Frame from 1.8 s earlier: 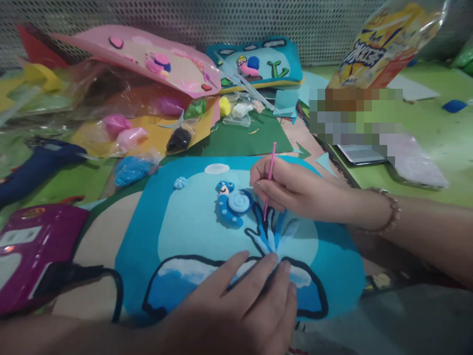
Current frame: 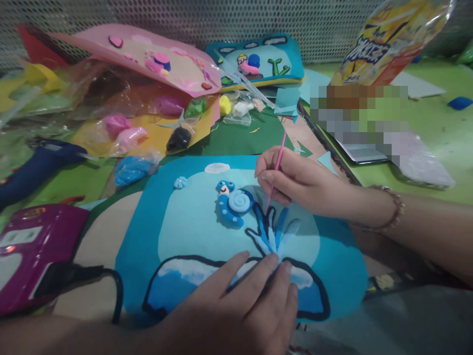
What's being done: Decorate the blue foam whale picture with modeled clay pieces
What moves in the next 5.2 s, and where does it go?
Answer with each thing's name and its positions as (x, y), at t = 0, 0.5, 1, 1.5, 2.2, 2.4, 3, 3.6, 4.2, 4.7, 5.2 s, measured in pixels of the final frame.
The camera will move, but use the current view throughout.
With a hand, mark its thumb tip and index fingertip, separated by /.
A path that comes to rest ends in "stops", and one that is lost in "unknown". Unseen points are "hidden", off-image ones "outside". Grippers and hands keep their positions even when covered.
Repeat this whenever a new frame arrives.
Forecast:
thin pink sculpting stick: (276, 173) (274, 173) (273, 180) (274, 173) (272, 176) (273, 175) (272, 177) (271, 181) (270, 184) (274, 167) (286, 144)
left hand: (286, 323)/(292, 291) (284, 324)/(293, 293) (286, 326)/(294, 292) (285, 324)/(293, 294) (286, 322)/(293, 293) (288, 322)/(296, 292) (282, 325)/(293, 291) (284, 324)/(292, 292) (284, 327)/(294, 294) (282, 329)/(293, 294) (286, 313)/(282, 232)
right hand: (262, 173)/(264, 182) (263, 174)/(260, 181) (259, 185)/(258, 192) (262, 172)/(263, 181) (261, 174)/(265, 184) (263, 173)/(265, 183) (260, 178)/(263, 188) (258, 181)/(253, 187) (259, 187)/(238, 184) (262, 165)/(251, 166) (272, 144)/(263, 151)

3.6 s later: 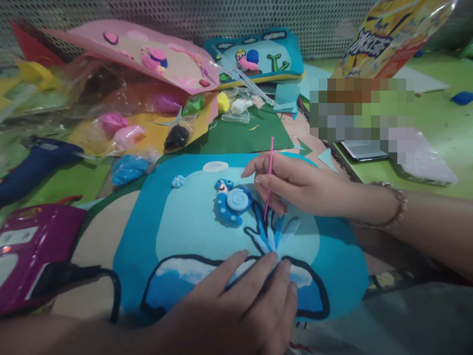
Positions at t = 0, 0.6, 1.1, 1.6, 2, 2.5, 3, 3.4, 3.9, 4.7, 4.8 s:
thin pink sculpting stick: (269, 178) (269, 182) (272, 164) (283, 141) (294, 131) (296, 127) (291, 135) hidden hidden hidden hidden
black clay lump in clear plastic wrap: (177, 137) (177, 137) (177, 137) (177, 137) (177, 137) (177, 137) (192, 132) (203, 128) (218, 123) (222, 127) (220, 127)
left hand: (283, 323)/(292, 291) (283, 325)/(293, 292) (281, 328)/(292, 292) (285, 312)/(281, 230) (307, 314)/(288, 225) (305, 273)/(280, 204) (188, 125)/(180, 119) (176, 130)/(173, 120) (219, 142)/(215, 117) (225, 145)/(231, 123) (225, 144)/(230, 126)
right hand: (256, 179)/(251, 185) (257, 185)/(236, 182) (260, 163)/(249, 164) (270, 141)/(262, 148) (292, 116)/(280, 127) (292, 112)/(278, 113) (279, 147)/(273, 143) (282, 124)/(269, 122) (247, 131)/(232, 118) (244, 145)/(233, 131) (244, 142)/(234, 129)

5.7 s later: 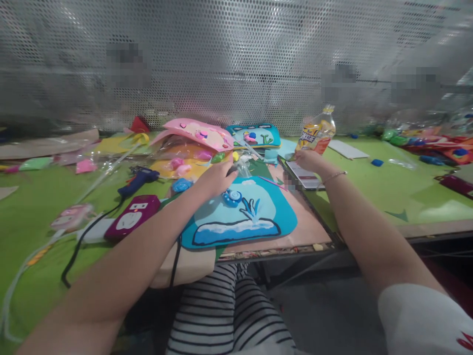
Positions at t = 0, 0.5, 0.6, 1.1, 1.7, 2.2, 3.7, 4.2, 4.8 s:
black clay lump in clear plastic wrap: (233, 170) (233, 170) (232, 169) (236, 176) (236, 180) (243, 166) (236, 168) (235, 174) (235, 173)
left hand: (237, 172)/(236, 171) (241, 177)/(239, 171) (240, 178)/(238, 172) (244, 185)/(240, 182) (248, 182)/(243, 183) (243, 191)/(241, 171) (243, 167)/(238, 165) (248, 171)/(241, 169) (247, 173)/(242, 172)

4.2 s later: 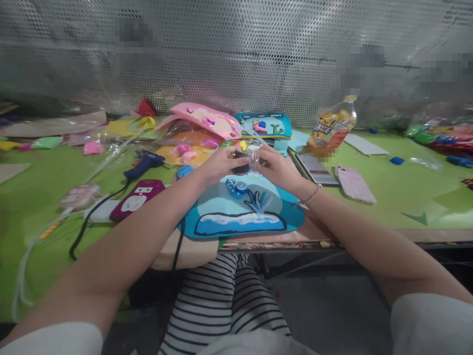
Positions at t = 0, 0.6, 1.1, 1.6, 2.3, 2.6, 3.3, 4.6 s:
black clay lump in clear plastic wrap: (242, 163) (242, 162) (243, 158) (242, 159) (231, 160) (232, 164) (236, 163) hidden
left hand: (256, 160)/(249, 158) (256, 162)/(249, 161) (256, 157)/(251, 156) (253, 159)/(247, 160) (236, 164)/(236, 159) (226, 164)/(232, 158) (238, 153)/(239, 155) (215, 140)/(247, 146)
right hand: (252, 163)/(252, 166) (254, 163)/(253, 167) (256, 160)/(259, 159) (258, 159)/(261, 160) (256, 161)/(266, 160) (255, 157)/(255, 159) (258, 151)/(257, 165) (240, 203)/(226, 167)

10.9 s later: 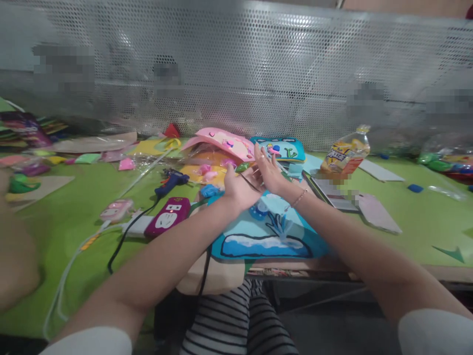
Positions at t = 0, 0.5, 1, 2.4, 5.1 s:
left hand: (230, 162)/(264, 157) (237, 162)/(256, 153) (236, 162)/(258, 153) (235, 162)/(257, 153) (247, 168)/(265, 162)
right hand: (258, 157)/(252, 145) (242, 157)/(238, 140) (242, 155)/(241, 135) (241, 154)/(241, 134) unknown

